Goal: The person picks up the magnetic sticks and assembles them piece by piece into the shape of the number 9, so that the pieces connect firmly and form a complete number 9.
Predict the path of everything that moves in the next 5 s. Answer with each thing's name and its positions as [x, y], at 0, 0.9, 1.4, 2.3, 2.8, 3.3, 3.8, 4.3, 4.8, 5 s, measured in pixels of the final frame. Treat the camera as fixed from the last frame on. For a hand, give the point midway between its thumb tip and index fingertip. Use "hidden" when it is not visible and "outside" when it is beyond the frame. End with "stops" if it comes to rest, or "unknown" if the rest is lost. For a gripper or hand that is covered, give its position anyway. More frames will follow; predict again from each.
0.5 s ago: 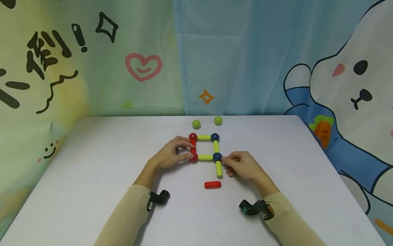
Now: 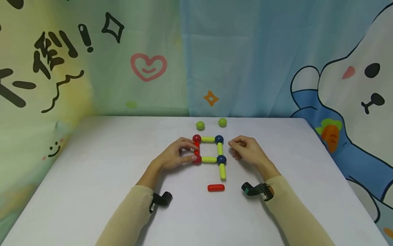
green magnetic ball: [222, 122] [222, 122] [222, 122] [225, 126] [231, 130] [233, 137] [237, 142] [242, 147] [244, 154] [241, 158]
right hand: [233, 143] [230, 124] [229, 122] [226, 126] [232, 130] [234, 136] [236, 141] [242, 148] [244, 155] [242, 158]

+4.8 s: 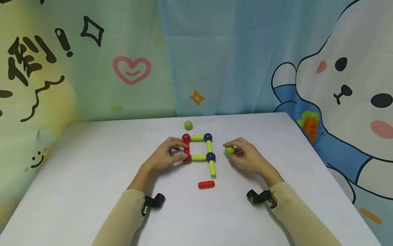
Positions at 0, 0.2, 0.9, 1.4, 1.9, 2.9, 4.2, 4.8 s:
green magnetic ball: [230, 150] [228, 153] [228, 161] [227, 164] [227, 168] [223, 174] [217, 175] [217, 176]
left hand: [192, 151] [192, 151] [202, 156] [212, 163] [217, 165] [220, 165] [220, 163] [214, 154]
right hand: [231, 150] [229, 153] [229, 159] [230, 162] [229, 167] [227, 174] [222, 175] [221, 176]

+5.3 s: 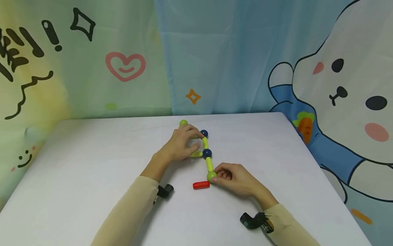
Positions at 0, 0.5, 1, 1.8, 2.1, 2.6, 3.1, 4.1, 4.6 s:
green magnetic ball: [184, 124] [184, 124] [184, 124] [184, 125] [185, 125] [184, 121] [182, 125] [178, 157] [177, 168]
left hand: [205, 141] [194, 129] [190, 124] [192, 123] [192, 122] [192, 120] [191, 124] [187, 157] [186, 167]

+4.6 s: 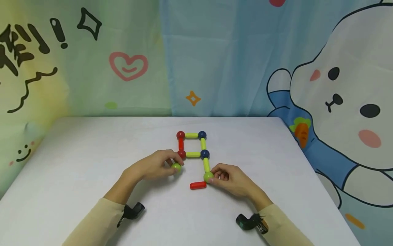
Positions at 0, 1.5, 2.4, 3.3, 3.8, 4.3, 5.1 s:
left hand: [185, 167] [194, 175] [203, 182] [202, 182] [202, 178] [201, 178] [196, 174]

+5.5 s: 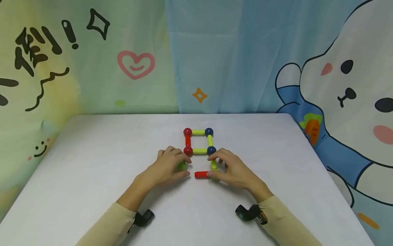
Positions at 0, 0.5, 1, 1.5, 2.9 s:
green magnetic ball: [182, 166] [180, 166] [176, 168] [178, 172] [188, 174]
left hand: [195, 168] [188, 167] [184, 168] [185, 172] [195, 173]
right hand: [213, 166] [207, 173] stops

